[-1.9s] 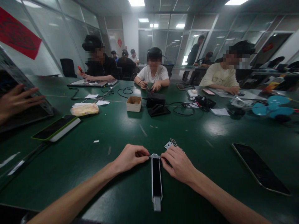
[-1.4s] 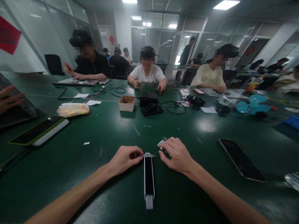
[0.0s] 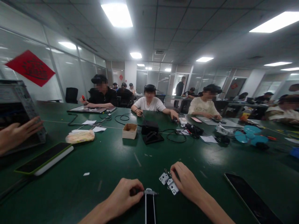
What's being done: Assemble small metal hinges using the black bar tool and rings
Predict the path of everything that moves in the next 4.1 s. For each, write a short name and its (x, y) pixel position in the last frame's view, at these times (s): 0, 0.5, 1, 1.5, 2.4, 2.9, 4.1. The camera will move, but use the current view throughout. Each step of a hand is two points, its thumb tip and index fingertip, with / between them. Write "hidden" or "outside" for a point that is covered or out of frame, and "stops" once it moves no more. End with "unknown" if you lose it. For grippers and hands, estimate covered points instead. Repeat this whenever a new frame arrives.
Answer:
right hand: (173, 171)/(171, 174) (166, 185)/(163, 188) (163, 189)/(160, 194) (162, 190)/(159, 194) (162, 191)/(159, 195) stops

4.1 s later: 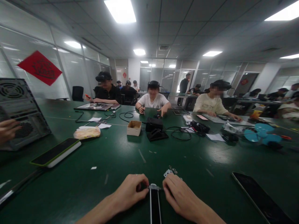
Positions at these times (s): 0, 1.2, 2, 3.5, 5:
black bar tool with silver frame: (155, 207) (156, 217) stops
right hand: (167, 186)/(164, 190) (165, 190)/(164, 191) (164, 191)/(161, 189) stops

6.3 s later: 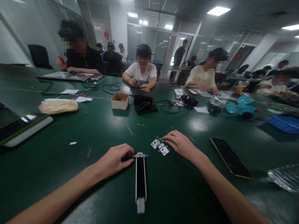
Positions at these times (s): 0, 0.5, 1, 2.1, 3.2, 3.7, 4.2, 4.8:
right hand: (167, 141)/(163, 139) (166, 138)/(165, 139) (150, 158)/(148, 159) (147, 160)/(144, 156) (147, 159)/(145, 158) (147, 159)/(145, 158) (159, 148)/(156, 144) (166, 140)/(162, 139)

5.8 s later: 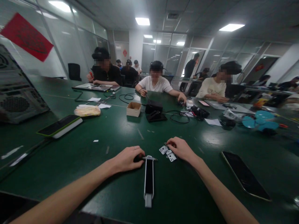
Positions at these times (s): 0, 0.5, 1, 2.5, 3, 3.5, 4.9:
right hand: (169, 146)/(167, 146) (172, 147)/(171, 149) (176, 149)/(173, 150) (176, 148)/(174, 149) (175, 149)/(173, 146) (170, 147)/(169, 147) (158, 163)/(157, 161)

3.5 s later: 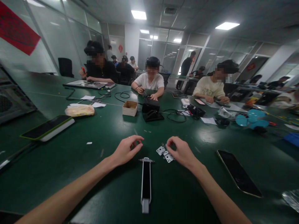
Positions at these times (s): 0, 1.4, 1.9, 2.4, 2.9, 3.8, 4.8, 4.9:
left hand: (142, 145)/(144, 141) (137, 161)/(139, 160) (139, 162)/(140, 161) (139, 162)/(142, 159) (139, 161)/(141, 159) (137, 159)/(140, 155) (138, 161)/(141, 158) (136, 159)/(138, 156)
right hand: (168, 147)/(167, 147) (155, 164)/(154, 162) (154, 163)/(153, 162) (172, 148)/(170, 147) (177, 150)/(174, 151) (173, 147)/(172, 149) (153, 158)/(151, 159) (156, 157)/(154, 158)

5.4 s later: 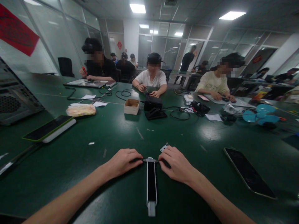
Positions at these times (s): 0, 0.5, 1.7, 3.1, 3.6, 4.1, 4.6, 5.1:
small metal ring: hidden hidden hidden (149, 159) (144, 156) (141, 160) (143, 160) (145, 160)
small metal ring: hidden hidden hidden (150, 158) (157, 154) (158, 161) stops
left hand: (141, 161)/(143, 160) (143, 161)/(144, 160) (142, 163)/(145, 158) (147, 162)/(149, 159) (142, 160)/(144, 156) (140, 162)/(141, 161) (141, 161)/(142, 160) (143, 162)/(145, 161)
right hand: (162, 161)/(159, 162) (161, 162)/(159, 163) (171, 143)/(170, 144) (151, 160)/(151, 160) (158, 155)/(157, 155) (160, 163)/(158, 163) stops

